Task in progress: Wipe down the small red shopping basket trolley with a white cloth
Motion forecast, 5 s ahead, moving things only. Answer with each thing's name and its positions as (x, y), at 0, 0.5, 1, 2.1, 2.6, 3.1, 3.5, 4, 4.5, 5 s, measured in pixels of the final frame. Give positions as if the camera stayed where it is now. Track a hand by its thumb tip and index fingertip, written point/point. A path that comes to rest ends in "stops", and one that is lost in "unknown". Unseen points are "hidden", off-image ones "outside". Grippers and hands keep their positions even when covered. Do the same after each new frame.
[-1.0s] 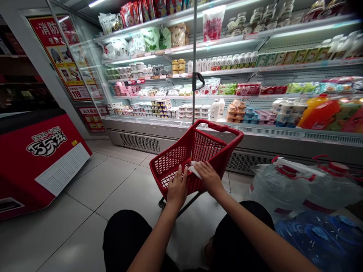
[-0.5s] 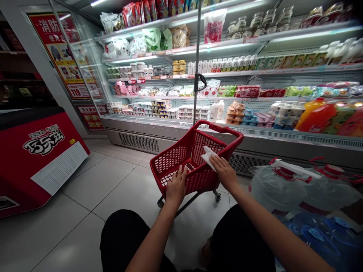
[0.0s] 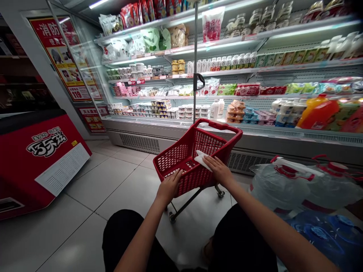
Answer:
small red shopping trolley: (195, 161) (194, 160) (192, 160) (187, 157) (184, 158) (182, 157) (182, 158) (184, 158) (183, 156) (182, 155)
white cloth: (202, 159) (184, 175) (194, 163) (186, 176) (188, 170) (194, 159) (195, 158) (195, 174) (204, 167) (204, 167)
left hand: (178, 182)/(183, 170) (176, 180)/(178, 165) (180, 180)/(180, 167) (183, 182)/(183, 176) (183, 182)/(184, 177) (187, 184)/(189, 173) (170, 182)/(174, 169) (183, 184)/(185, 170) (179, 185)/(184, 172) (183, 186)/(188, 172)
right hand: (212, 169)/(202, 159) (195, 181)/(182, 172) (203, 170)/(193, 160) (197, 186)/(184, 179) (199, 181)/(186, 174) (201, 170)/(191, 162) (204, 172)/(193, 162) (204, 190)/(192, 178) (214, 183)/(203, 170) (214, 181)/(202, 169)

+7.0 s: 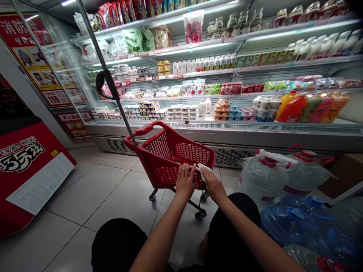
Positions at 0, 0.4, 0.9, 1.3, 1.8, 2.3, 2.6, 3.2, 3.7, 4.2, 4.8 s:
small red shopping trolley: (172, 159) (171, 160) (173, 163) (173, 162) (175, 162) (180, 164) (179, 164) (180, 163) (181, 164) (178, 163) (173, 162)
white cloth: (202, 170) (209, 165) (191, 165) (215, 165) (198, 164) (186, 162) (203, 162) (171, 165) (182, 165) (198, 167) (204, 170)
left hand: (192, 180)/(195, 165) (178, 175)/(182, 161) (182, 180)/(186, 163) (183, 182)/(188, 163) (177, 178)/(182, 162) (176, 176)/(178, 158) (170, 177)/(176, 160) (166, 169)/(171, 154) (173, 173)/(175, 157) (171, 176)/(173, 159) (175, 179)/(182, 162)
right hand: (209, 181)/(199, 168) (218, 179)/(209, 166) (196, 178)/(187, 166) (221, 179)/(214, 165) (206, 180)/(196, 167) (194, 176)/(185, 162) (208, 176)/(200, 164) (176, 174)/(167, 162) (189, 175)/(180, 162) (207, 177)/(197, 165) (211, 178)/(203, 166)

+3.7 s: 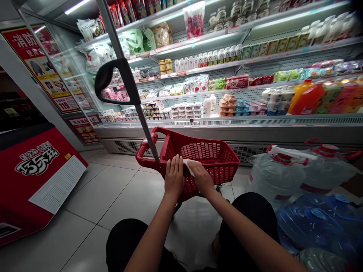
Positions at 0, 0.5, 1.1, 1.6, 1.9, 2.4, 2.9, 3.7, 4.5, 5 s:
small red shopping trolley: (188, 163) (186, 162) (180, 161) (179, 161) (178, 161) (175, 162) (175, 162) (172, 160) stops
white cloth: (189, 165) (207, 166) (213, 169) (192, 168) (214, 168) (202, 171) (188, 171) (188, 175) (204, 169) (203, 171)
left hand: (181, 173)/(182, 157) (179, 176)/(180, 159) (183, 178)/(189, 161) (185, 180)/(186, 162) (186, 180)/(187, 162) (182, 181)/(184, 165) (180, 182)/(183, 163) (182, 182)/(183, 164) (195, 176)/(192, 164) (198, 176)/(188, 163)
right hand: (197, 174)/(187, 161) (216, 176)/(205, 164) (221, 176)/(212, 164) (200, 177)/(190, 164) (222, 177)/(213, 162) (211, 179)/(201, 166) (197, 178)/(186, 167) (197, 183)/(187, 170) (220, 181)/(206, 172) (213, 191)/(201, 177)

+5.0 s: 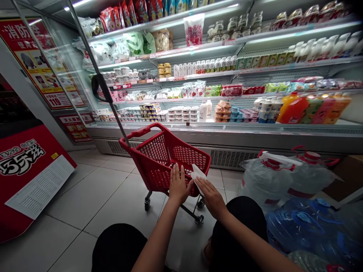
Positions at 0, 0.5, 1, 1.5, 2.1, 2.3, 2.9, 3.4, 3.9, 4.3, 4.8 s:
small red shopping trolley: (167, 161) (165, 161) (169, 158) (177, 158) (183, 158) (185, 159) (181, 161) (175, 163) (175, 162) (176, 161) (177, 161)
white cloth: (197, 175) (200, 168) (187, 177) (201, 170) (204, 173) (198, 178) (192, 181) (191, 169) (177, 183) (177, 173) (173, 176)
left hand: (192, 180)/(183, 166) (191, 181)/(181, 166) (189, 180)/(178, 167) (188, 183)/(180, 170) (188, 182)/(181, 167) (199, 186)/(191, 170) (193, 187)/(184, 170) (185, 189)/(176, 172) (172, 180)/(161, 168) unknown
right hand: (207, 195)/(195, 181) (204, 175)/(196, 171) (192, 194)/(181, 184) (208, 185)/(198, 174) (213, 186)/(204, 175) (199, 190)/(192, 178) (199, 195)/(189, 184) (196, 174)/(187, 173) (183, 196)/(171, 190) (184, 179)/(174, 177) (181, 189)/(170, 181)

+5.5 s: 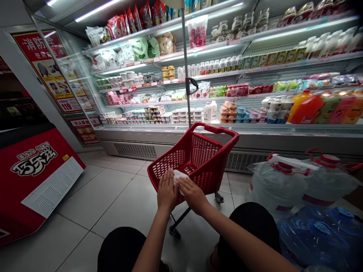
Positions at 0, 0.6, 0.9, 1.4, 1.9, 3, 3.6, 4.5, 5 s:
small red shopping trolley: (191, 164) (195, 167) (195, 167) (196, 167) (195, 167) (191, 171) (186, 173) (184, 175) (182, 174)
white cloth: (179, 178) (194, 174) (179, 181) (176, 185) (197, 171) (204, 169) (209, 164) (219, 152) (194, 166)
left hand: (177, 183)/(171, 169) (177, 186)/(169, 171) (175, 187)/(166, 171) (178, 187)/(170, 171) (179, 185)/(171, 171) (185, 189)/(178, 172) (190, 183)/(182, 167) (194, 184)/(186, 167) (189, 184)/(182, 167)
right hand: (187, 190)/(176, 180) (201, 184)/(189, 171) (194, 191)/(180, 182) (183, 195)/(171, 185) (202, 183)/(192, 171) (213, 175)/(201, 166) (218, 175)/(205, 165) (230, 166)/(218, 154) (206, 178)/(193, 169)

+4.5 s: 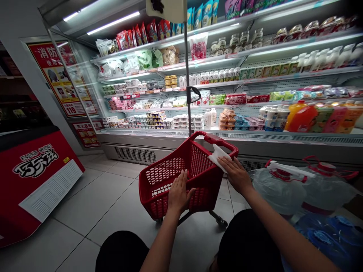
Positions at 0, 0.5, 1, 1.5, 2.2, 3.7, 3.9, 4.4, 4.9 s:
small red shopping trolley: (185, 178) (183, 177) (185, 173) (182, 174) (185, 170) (186, 171) stops
white cloth: (218, 157) (194, 171) (185, 176) (190, 172) (183, 180) (186, 190) (196, 175) (183, 197) (185, 196)
left hand: (195, 188)/(186, 171) (189, 188)/(183, 171) (182, 189)/(176, 173) (186, 189)/(178, 173) (186, 194)/(178, 176) (187, 201)/(179, 180) (185, 203)/(178, 179) (181, 199)/(179, 179) (181, 202)/(173, 179)
right hand: (229, 171)/(217, 159) (206, 182)/(193, 173) (197, 186)/(184, 176) (200, 185)/(189, 173) (192, 193)/(180, 184) (201, 200)/(185, 192) (207, 187)/(195, 177) (191, 208)/(177, 197) (198, 208)/(183, 198)

